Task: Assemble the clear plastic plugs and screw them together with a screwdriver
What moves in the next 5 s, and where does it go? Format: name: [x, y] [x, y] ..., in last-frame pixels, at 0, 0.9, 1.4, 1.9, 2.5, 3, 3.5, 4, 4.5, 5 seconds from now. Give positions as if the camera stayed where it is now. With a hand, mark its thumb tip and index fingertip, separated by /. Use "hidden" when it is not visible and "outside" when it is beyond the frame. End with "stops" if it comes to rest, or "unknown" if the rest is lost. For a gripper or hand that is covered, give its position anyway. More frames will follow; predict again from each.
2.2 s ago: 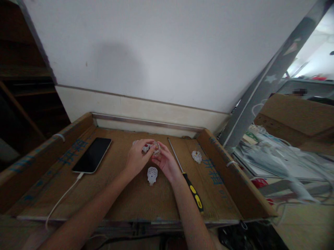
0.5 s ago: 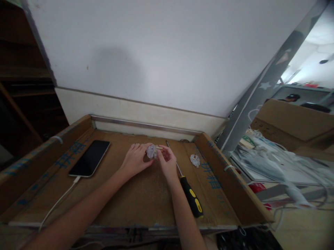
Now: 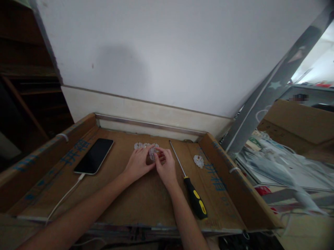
left hand: [155, 161]/[154, 147] [154, 160]/[155, 146] [148, 157]/[154, 143] [152, 149]/[153, 146] [151, 148]/[153, 145] [151, 149]/[153, 146] [151, 150]/[153, 147] [155, 154]/[156, 147] [152, 152]/[154, 146] [151, 150]/[154, 148]
right hand: [156, 155]/[155, 149] [155, 154]/[154, 145] [156, 153]/[159, 143] [156, 152]/[155, 147] [156, 152]/[155, 147] [156, 152]/[155, 148] [157, 151]/[154, 152] [162, 149]/[158, 152] [158, 151]/[156, 148] [156, 152]/[154, 150]

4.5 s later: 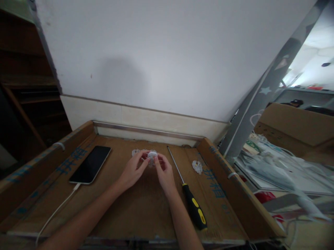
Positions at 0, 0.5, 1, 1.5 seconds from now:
clear plastic plug cover: [152, 156] [149, 162] [152, 154] [151, 162]

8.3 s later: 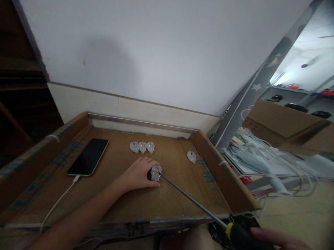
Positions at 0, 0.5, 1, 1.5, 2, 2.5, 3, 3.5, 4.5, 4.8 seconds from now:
black and yellow screwdriver: hidden hidden hidden [187, 138] [185, 136] [179, 128] [191, 133] [210, 130] [180, 122] [174, 123]
left hand: [158, 186]/[160, 169] [159, 186]/[161, 169] [161, 183]/[159, 167] [159, 182]/[162, 163] [157, 183]/[162, 163] [157, 182]/[162, 163] [157, 182]/[163, 163] [157, 180]/[164, 162] [157, 179]/[160, 160] [157, 180]/[159, 162]

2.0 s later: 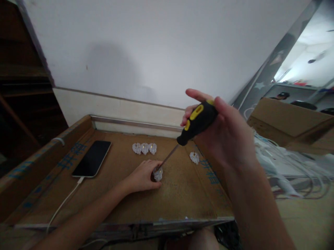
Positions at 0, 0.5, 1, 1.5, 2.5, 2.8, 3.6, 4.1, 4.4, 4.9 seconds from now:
black and yellow screwdriver: [184, 138] [179, 129] [191, 134] [210, 130] [180, 123] [173, 124] [179, 124] [174, 128] [178, 129] [184, 129]
left hand: [159, 185]/[164, 164] [159, 183]/[164, 164] [159, 183]/[165, 164] [160, 181]/[166, 163] [159, 180]/[162, 161] [160, 181]/[161, 163] [159, 175]/[161, 164] [160, 174]/[163, 164] stops
right hand: [217, 92]/[193, 102] [178, 100]/[185, 97] [195, 97]/[204, 99] [228, 89]/[220, 109] [181, 79]/[182, 93] [184, 76]/[169, 87] [176, 79]/[171, 90] [166, 82]/[156, 91] [174, 74]/[170, 92] [180, 80]/[180, 90]

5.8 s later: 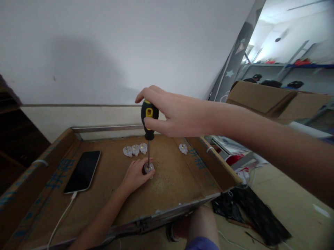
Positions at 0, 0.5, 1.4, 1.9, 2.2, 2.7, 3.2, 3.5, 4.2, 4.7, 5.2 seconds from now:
black and yellow screwdriver: [149, 134] [152, 139] [148, 139] [154, 133] [156, 135] [151, 136] [151, 141] [153, 137] [155, 140] stops
right hand: [138, 120]/[137, 112] [132, 124]/[136, 116] [138, 126]/[129, 109] [140, 116]/[144, 102] [139, 113]/[144, 104] [141, 123]/[137, 110] [140, 127]/[133, 117] [143, 129]/[136, 115] [142, 123]/[141, 107] [146, 130]/[139, 115] [147, 122]/[143, 111]

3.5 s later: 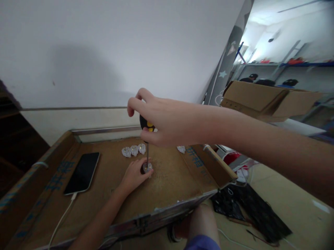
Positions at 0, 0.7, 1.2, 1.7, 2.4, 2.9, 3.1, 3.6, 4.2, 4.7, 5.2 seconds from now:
right hand: [138, 128]/[131, 115] [136, 122]/[136, 108] [141, 128]/[135, 115] [141, 121]/[138, 112] [146, 129]/[136, 116] [144, 124]/[139, 111] [147, 119]/[140, 106] [146, 124]/[144, 112] [144, 123]/[137, 111] [137, 118]/[138, 111] [137, 119]/[135, 113]

